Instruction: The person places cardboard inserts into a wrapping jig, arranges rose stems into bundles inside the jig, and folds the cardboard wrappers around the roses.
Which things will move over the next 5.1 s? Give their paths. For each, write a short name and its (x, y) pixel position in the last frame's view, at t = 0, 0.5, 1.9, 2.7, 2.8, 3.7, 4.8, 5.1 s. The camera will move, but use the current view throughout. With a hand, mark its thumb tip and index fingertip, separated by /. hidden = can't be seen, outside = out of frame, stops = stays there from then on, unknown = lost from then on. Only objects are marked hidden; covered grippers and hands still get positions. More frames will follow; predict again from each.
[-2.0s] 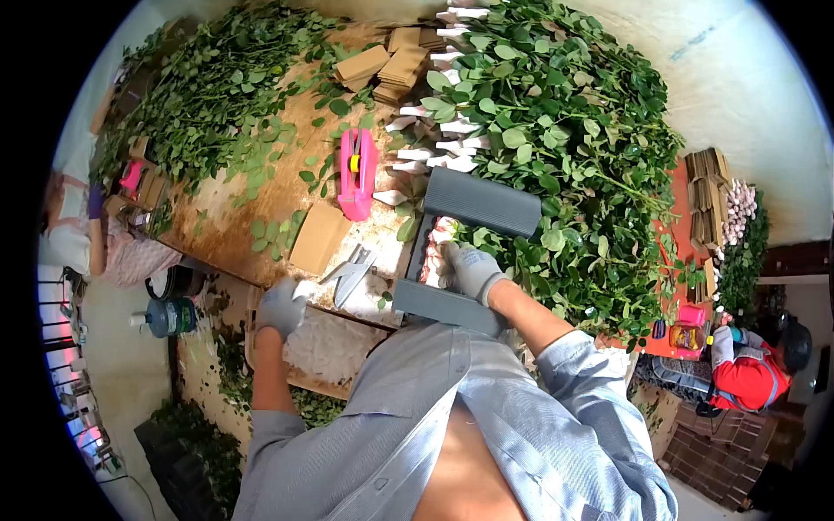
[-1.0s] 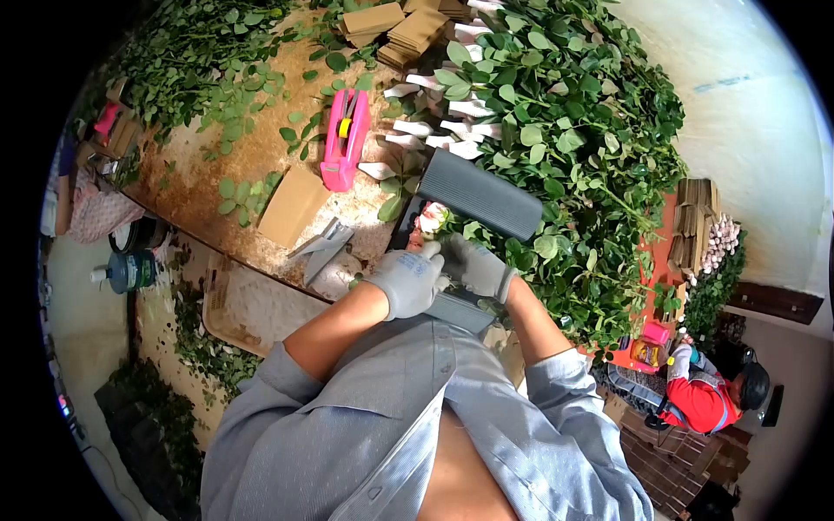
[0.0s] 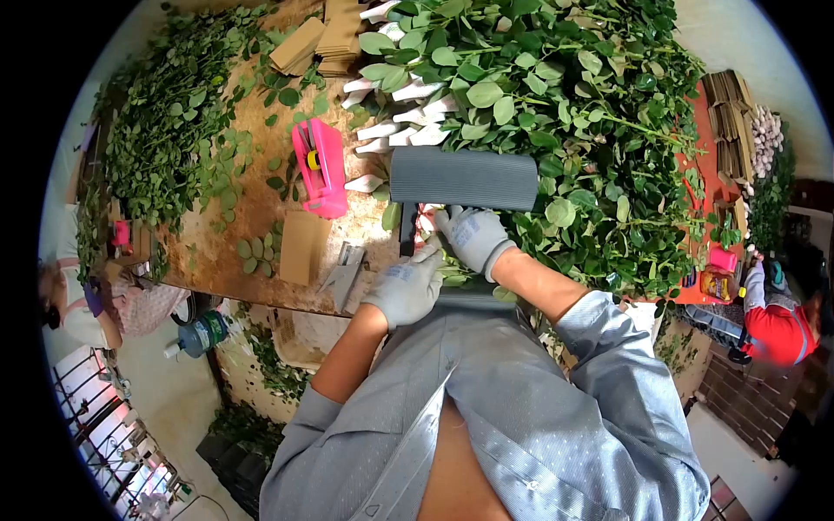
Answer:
gray corrugated wrapper sheet: (461, 206) (461, 206) (456, 244) (458, 241) (461, 239) (458, 220) stops
brown cardboard insert: (304, 246) (304, 246) (304, 246) (304, 246) (304, 246) (304, 246) (289, 243) (364, 224)
left hand: (437, 277)/(438, 257) (434, 273)/(436, 258) (364, 322)/(376, 306) (397, 224)/(408, 209) (402, 226)/(416, 211) (445, 299)/(453, 277) (318, 251)/(288, 221) (363, 232)/(357, 211)
right hand: (455, 233)/(444, 216) (487, 187)/(491, 169) (437, 273)/(445, 251) (439, 277)/(438, 253) (442, 270)/(443, 248) (444, 269)/(441, 249) (429, 273)/(439, 246) (437, 277)/(444, 246)

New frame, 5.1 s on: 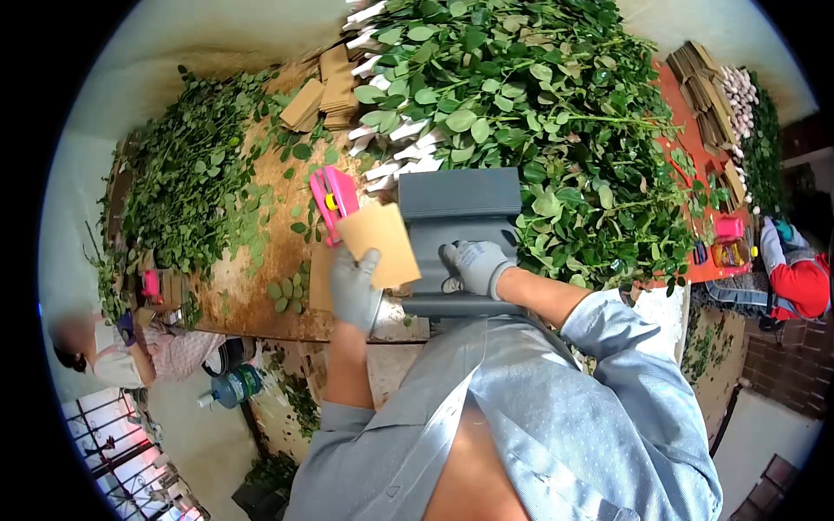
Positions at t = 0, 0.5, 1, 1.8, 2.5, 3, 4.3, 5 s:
brown cardboard insert: (379, 244) (310, 281) (408, 256) (445, 251) (441, 248) (446, 253) stops
left hand: (379, 249)/(372, 233) (302, 279)/(298, 277) (394, 262)/(399, 251) (452, 311)/(452, 291) (443, 303)/(451, 285) (449, 310)/(458, 292) (441, 305)/(450, 290) (447, 307)/(449, 291)
right hand: (450, 286)/(453, 259) (445, 283)/(452, 258) (451, 283)/(454, 258) (454, 254)/(462, 256) (447, 262)/(436, 241) outside (684, 243)/(690, 234) (536, 145)/(533, 138)

